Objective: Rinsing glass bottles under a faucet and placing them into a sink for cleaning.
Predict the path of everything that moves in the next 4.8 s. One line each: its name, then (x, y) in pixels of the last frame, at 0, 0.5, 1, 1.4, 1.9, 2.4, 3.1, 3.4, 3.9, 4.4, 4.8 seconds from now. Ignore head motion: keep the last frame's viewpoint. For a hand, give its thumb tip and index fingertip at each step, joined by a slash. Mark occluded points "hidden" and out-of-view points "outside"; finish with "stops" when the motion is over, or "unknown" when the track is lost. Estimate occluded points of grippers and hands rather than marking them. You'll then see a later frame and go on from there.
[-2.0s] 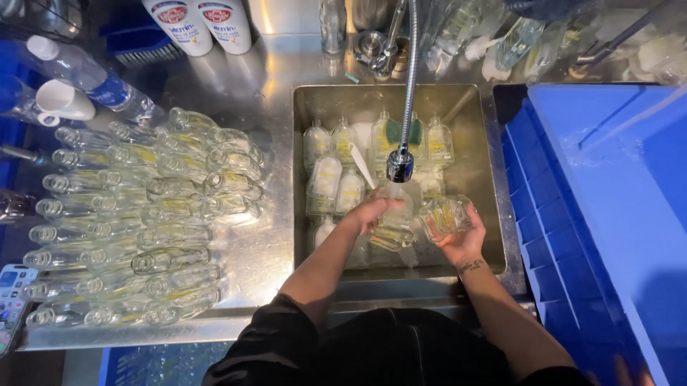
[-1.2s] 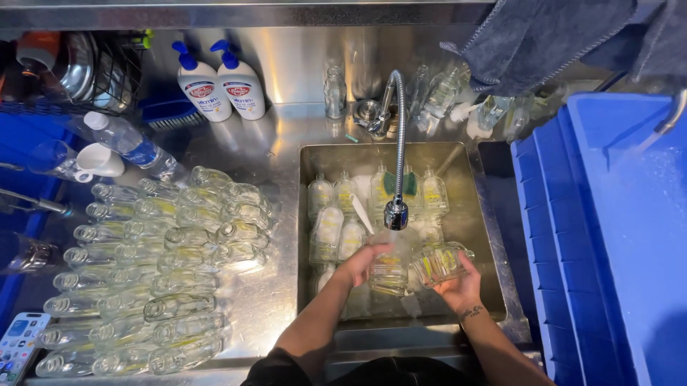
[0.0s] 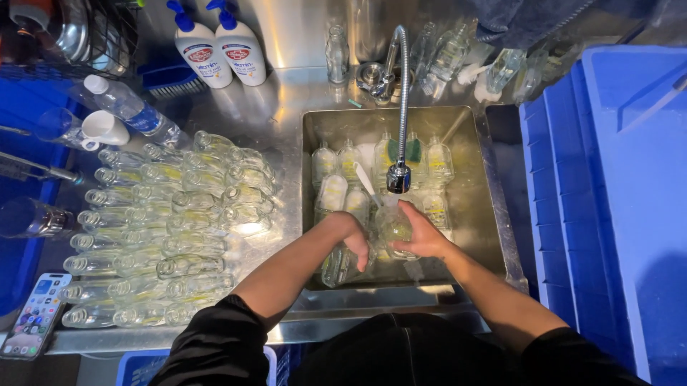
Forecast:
bunch of clear glass bottles: (338, 263) (345, 263) (343, 267) (342, 266) (344, 265) (343, 266) (344, 264) (344, 265) (344, 265) (343, 262) (350, 220)
left hand: (364, 273)/(362, 248) (372, 267)/(363, 233) (370, 277)/(365, 240) (368, 276)/(366, 240) (369, 277)/(367, 240) (367, 276)/(365, 244) (369, 275)/(364, 242) (368, 276)/(364, 242) (368, 275)/(363, 240) (370, 268)/(369, 236) (360, 211)/(356, 194)
right hand: (392, 246)/(396, 206) (395, 250)/(399, 206) (393, 250)/(398, 208) (390, 251)/(398, 207) (388, 252)/(394, 210) (393, 253)/(398, 214) (387, 253)/(394, 214) (383, 238)/(399, 200) stops

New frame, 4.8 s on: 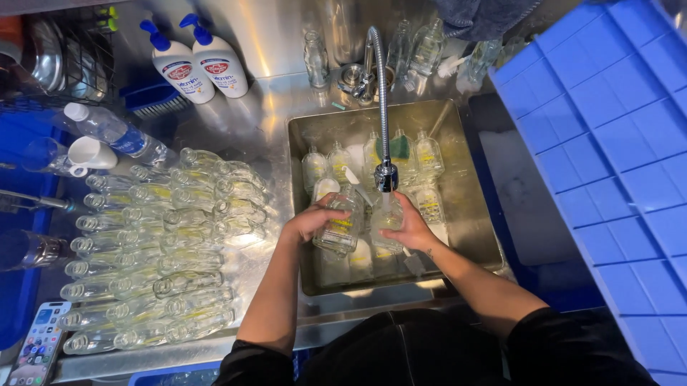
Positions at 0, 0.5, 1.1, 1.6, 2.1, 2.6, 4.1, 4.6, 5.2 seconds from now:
bunch of clear glass bottles: (341, 223) (341, 230) (346, 210) (344, 210) (340, 211) (342, 211) (252, 267) (246, 264) (246, 264)
left hand: (350, 212)/(346, 196) (340, 203)/(348, 216) (341, 197)/(328, 190) (340, 196)/(328, 188) (334, 198)/(324, 190) (338, 197)/(329, 190) (258, 292)/(236, 246) (338, 210)/(321, 198) (397, 195)/(374, 204)
right hand: (380, 234)/(392, 195) (379, 233)/(392, 194) (380, 232)/(393, 193) (381, 232)/(392, 193) (380, 243)/(390, 201) (375, 245)/(389, 205) (395, 192)/(381, 199) (385, 200)/(379, 207) (395, 200)/(406, 192)

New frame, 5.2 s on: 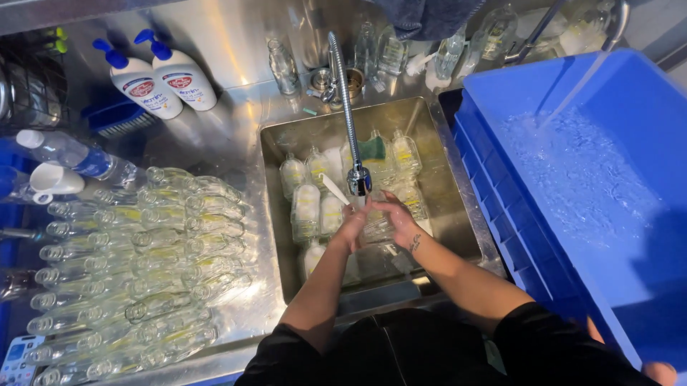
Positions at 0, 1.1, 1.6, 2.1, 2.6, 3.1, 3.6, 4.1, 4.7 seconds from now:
bunch of clear glass bottles: (376, 220) (371, 225) (361, 257) (326, 252) (324, 257) (328, 259) (318, 268) (298, 258) (318, 250)
bunch of soapy glass bottles: hidden hidden hidden hidden hidden hidden (346, 255) (367, 236) (366, 234)
left hand: (372, 196)/(352, 206) (366, 196)/(346, 206) (380, 250)/(370, 242) (347, 259)/(342, 247) (350, 271)/(340, 254) (350, 266)/(345, 254) (336, 279)/(337, 249) (317, 273)/(310, 261) (334, 266)/(342, 231)
right hand: (369, 202)/(382, 191) (354, 204)/(346, 211) (394, 223)/(403, 219) (360, 251)/(371, 236) (340, 256)/(344, 244) (336, 243)/(339, 239) (337, 262)/(340, 237) (364, 249)/(360, 206) (363, 251)/(367, 211)

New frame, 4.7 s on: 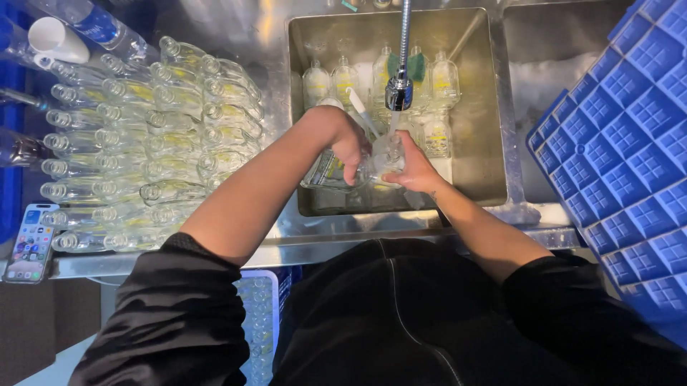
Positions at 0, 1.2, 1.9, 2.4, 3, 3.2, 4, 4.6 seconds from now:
bunch of clear glass bottles: (335, 168) (245, 210) stops
bunch of soapy glass bottles: (386, 161) (382, 156) (385, 153) (393, 152) (387, 153) (389, 153) (389, 154) (391, 148)
left hand: (351, 185)/(363, 153) (245, 238)/(219, 195) (359, 182)/(343, 133) (409, 179)/(387, 133) (404, 182)/(380, 138) (405, 184)/(381, 137) (409, 180)/(384, 133) (403, 175)/(385, 132)

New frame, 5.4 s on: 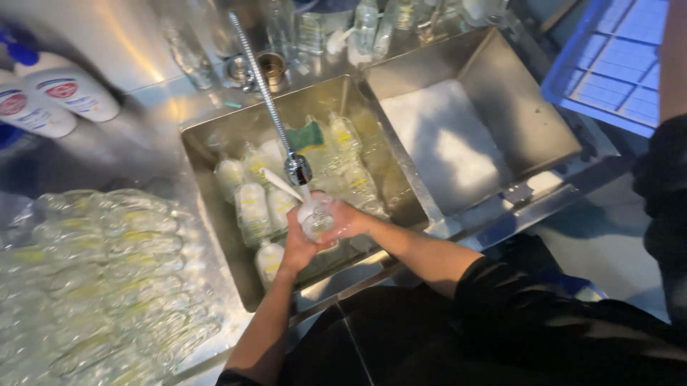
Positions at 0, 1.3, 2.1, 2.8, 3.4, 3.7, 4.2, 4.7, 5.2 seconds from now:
bunch of soapy glass bottles: (318, 218) (317, 226) (318, 228) (311, 222) (308, 216) (309, 213) (308, 212) stops
bunch of clear glass bottles: hidden hidden hidden (335, 196) (340, 198) (340, 204) (349, 198) (342, 201) (342, 216)
left hand: (340, 243)/(305, 207) (339, 246)/(306, 211) (340, 252)/(308, 221) (331, 233)/(296, 209) (330, 227)/(293, 204) (328, 224)/(293, 200) (325, 224)/(293, 199) (323, 220)/(289, 197) (321, 223)/(284, 200)
right hand: (316, 247)/(305, 202) (315, 252)/(311, 202) (318, 257)/(311, 213) (339, 199)/(354, 191) (328, 198)/(332, 178) (325, 212)/(328, 180) (344, 213)/(349, 177) (340, 221)/(340, 183) (347, 237)/(338, 198)

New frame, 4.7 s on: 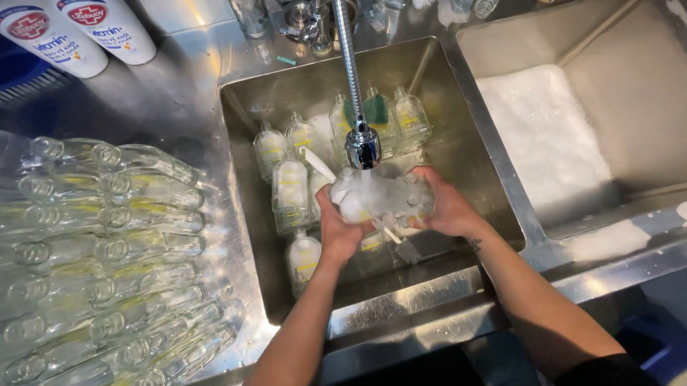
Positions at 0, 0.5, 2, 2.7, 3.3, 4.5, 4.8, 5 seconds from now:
bunch of clear glass bottles: (409, 199) (408, 220) (416, 205) (423, 205) stops
left hand: (383, 222)/(342, 184) (380, 225)/(336, 188) (382, 216)/(328, 177) (382, 223)/(337, 186) (382, 226)/(338, 187) stops
right hand: (403, 225)/(408, 176) (409, 248)/(406, 195) (416, 235)/(418, 181) (418, 235)/(425, 175) (417, 240)/(420, 183) stops

